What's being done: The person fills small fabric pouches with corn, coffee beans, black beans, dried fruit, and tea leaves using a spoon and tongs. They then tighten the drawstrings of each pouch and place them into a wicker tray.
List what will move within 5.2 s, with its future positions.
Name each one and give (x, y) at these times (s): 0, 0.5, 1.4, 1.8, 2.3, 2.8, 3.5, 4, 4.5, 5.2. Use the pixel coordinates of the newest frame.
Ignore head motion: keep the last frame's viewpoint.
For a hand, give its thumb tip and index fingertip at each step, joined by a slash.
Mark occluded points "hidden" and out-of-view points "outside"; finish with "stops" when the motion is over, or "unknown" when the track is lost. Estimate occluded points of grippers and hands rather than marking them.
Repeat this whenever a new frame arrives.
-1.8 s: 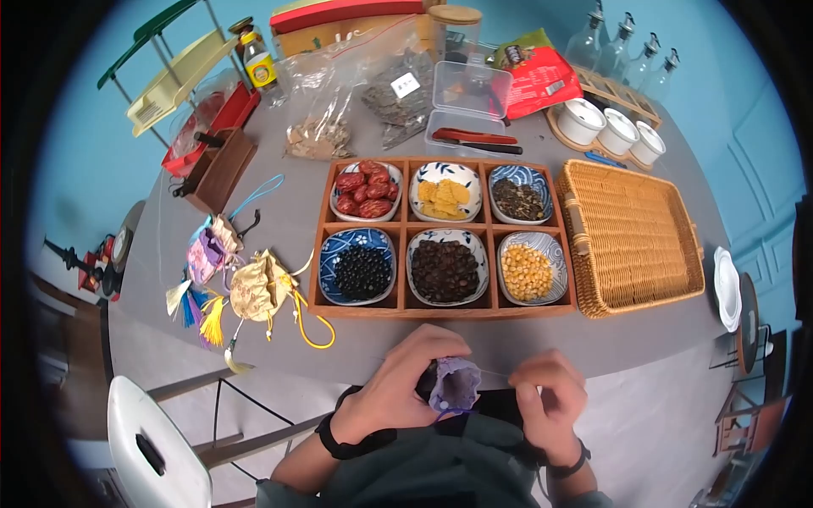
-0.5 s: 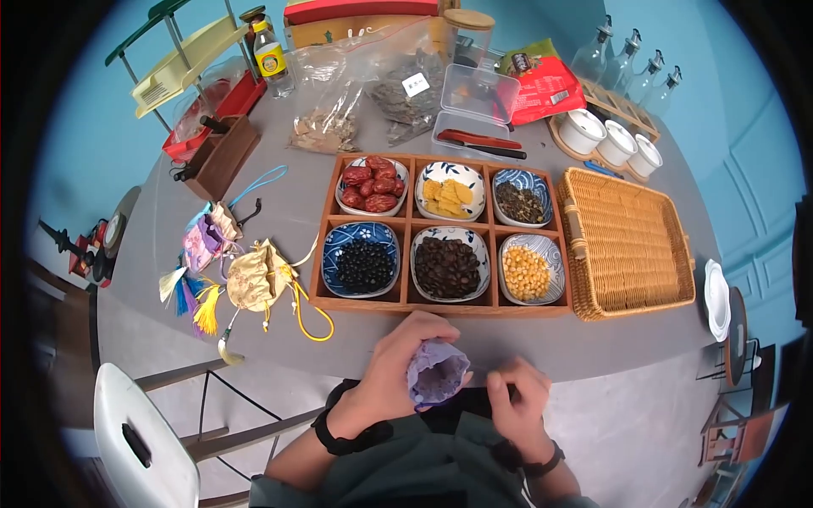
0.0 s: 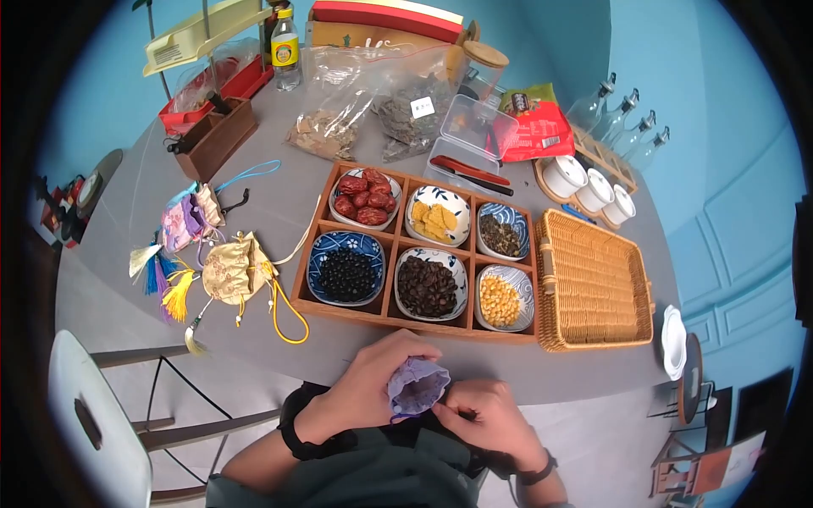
metal scoop spoon with black handle: (475, 182) (475, 182) (492, 165) (559, 291) (550, 307) (536, 316) (529, 315) (531, 318) (540, 303) (549, 306)
right hand: (438, 408)/(459, 414) (526, 208)/(530, 202) (543, 177)/(539, 182) (606, 328)/(606, 318) (580, 355)/(584, 345) (570, 352)/(575, 343) (567, 329)/(568, 320) (554, 336)/(556, 326) (571, 343)/(572, 331) (575, 345)/(574, 332)

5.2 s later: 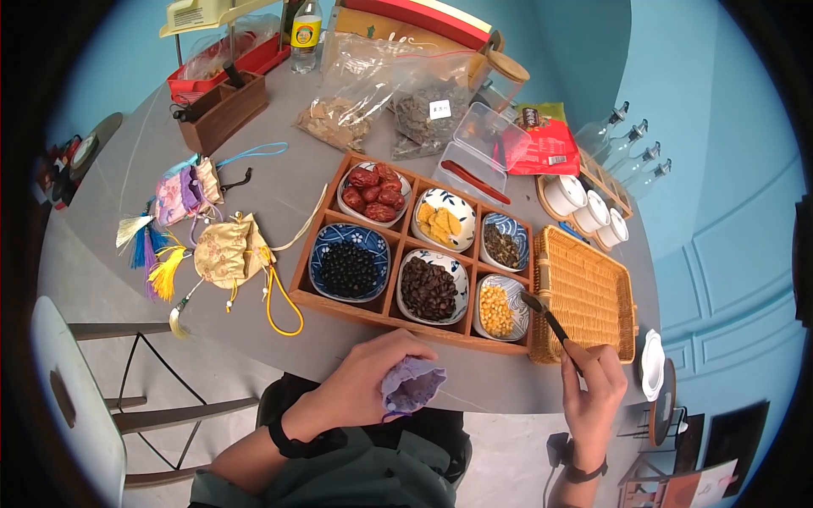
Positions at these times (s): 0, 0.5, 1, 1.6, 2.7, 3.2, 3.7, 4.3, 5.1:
metal scoop spoon with black handle: (550, 320) (543, 325) (538, 318) (536, 319) (531, 333) (531, 335) (536, 344) (492, 412) (461, 411)
right hand: (569, 359)/(570, 347) (569, 341)/(569, 338) (572, 318)/(563, 316) (572, 324)/(560, 320) (572, 353)/(562, 345) (570, 356)/(560, 346) (581, 360)/(568, 352) (554, 415)/(535, 409) (474, 448)/(481, 441)

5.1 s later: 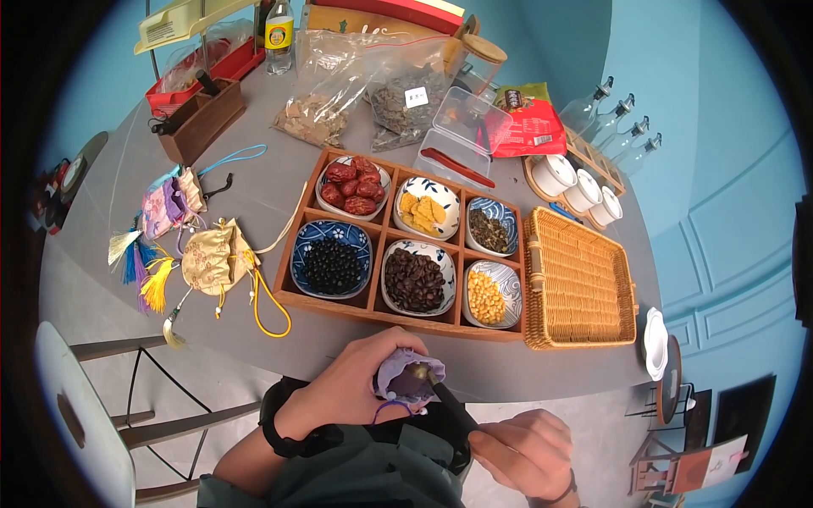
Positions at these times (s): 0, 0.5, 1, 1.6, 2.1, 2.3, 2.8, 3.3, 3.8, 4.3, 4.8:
metal scoop spoon with black handle: (452, 404) (537, 388) (525, 311) (533, 317) (527, 316) (526, 318) (520, 317) (519, 322) (520, 321) (517, 318) (526, 325)
right hand: (468, 442)/(473, 434) (571, 422)/(584, 409) (538, 348)/(542, 334) (569, 316)/(561, 322) (562, 317)/(553, 317) (561, 322)/(551, 320) (562, 328)/(548, 324) (563, 344)/(549, 335) (565, 341)/(552, 333) (560, 340)/(547, 330) (571, 346)/(558, 336)

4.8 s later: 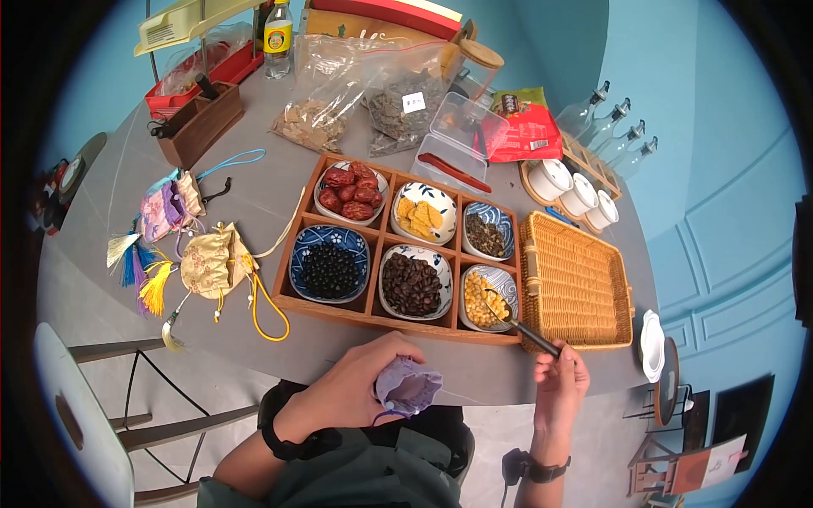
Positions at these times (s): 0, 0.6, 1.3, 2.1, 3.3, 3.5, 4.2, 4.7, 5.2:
metal scoop spoon with black handle: (522, 329) (491, 409) (461, 413) (447, 417) (543, 313) (534, 309) (531, 319) (520, 318) (514, 321)
right hand: (567, 349)/(554, 339) (557, 406)/(534, 406) (485, 432)/(490, 422) (472, 447)/(474, 439) (557, 342)/(564, 334) (550, 335)/(556, 325) (552, 335)/(555, 333) (555, 319)/(548, 320) (550, 329)/(538, 324)

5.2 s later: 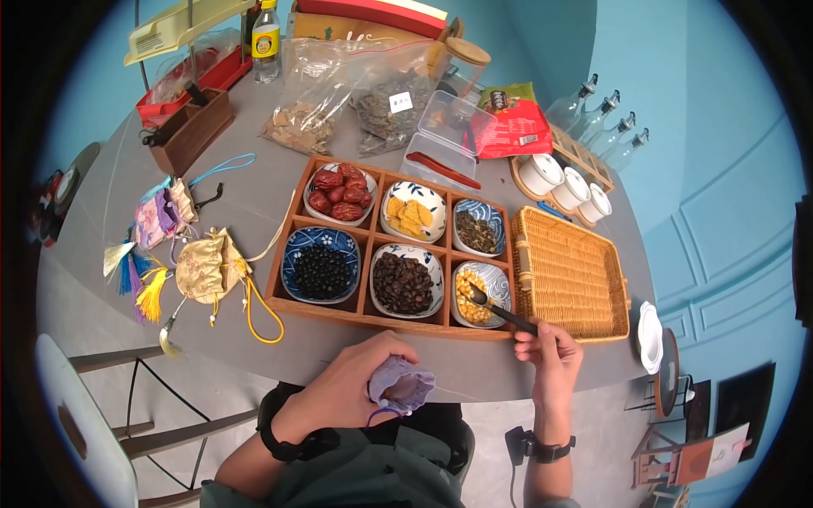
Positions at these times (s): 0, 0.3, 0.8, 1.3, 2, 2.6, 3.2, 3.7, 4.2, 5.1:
metal scoop spoon with black handle: (507, 316) (506, 316) (511, 320) (515, 324) (493, 396) (461, 406) (487, 398) (466, 409) (525, 322) (504, 313)
right hand: (543, 324)/(531, 319) (543, 326)/(530, 320) (553, 340)/(538, 332) (557, 339)/(543, 332) (570, 390)/(542, 393) (465, 428)/(488, 405) (545, 389)/(529, 385) (485, 450)/(499, 425) (567, 345)/(559, 335) (529, 340)/(536, 322)

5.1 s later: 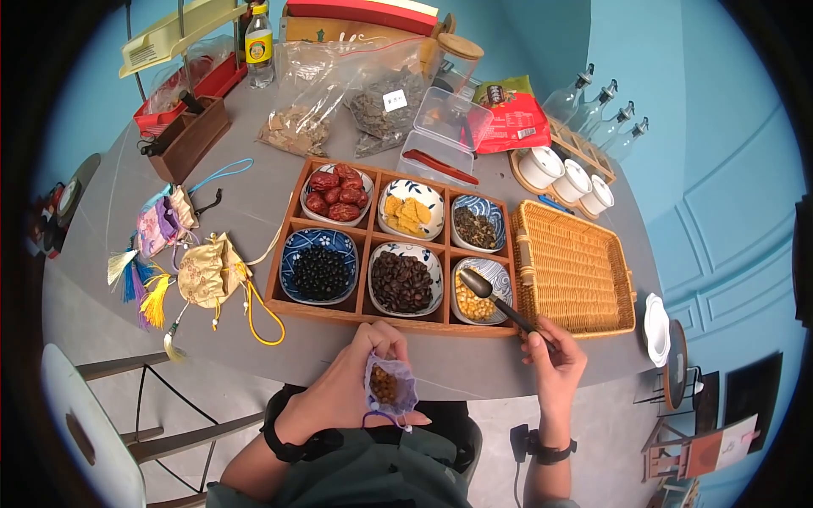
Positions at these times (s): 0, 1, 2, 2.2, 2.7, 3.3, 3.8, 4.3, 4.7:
purple drawstring pouch: (389, 389) (391, 388) (389, 388) (390, 387) (396, 399) (417, 390) (410, 400) (438, 431) (457, 433)
metal scoop spoon with black handle: (506, 309) (510, 293) (491, 288) (491, 288) (494, 295) stops
left hand: (423, 423)/(384, 361) (421, 415)/(388, 359) (416, 410)/(396, 355) (417, 411)/(396, 356) (427, 424)/(383, 368) (407, 400)/(402, 376) (391, 397)/(387, 392) (403, 428)/(365, 429) (313, 424)/(320, 441)
right hand: (532, 336)/(538, 317) (535, 332)/(543, 316) (519, 333)/(521, 320) (519, 334)/(524, 320) (422, 423)/(435, 393) (421, 411)/(428, 391) (433, 407)/(435, 394) (502, 422)/(489, 442) (577, 406)/(541, 440)

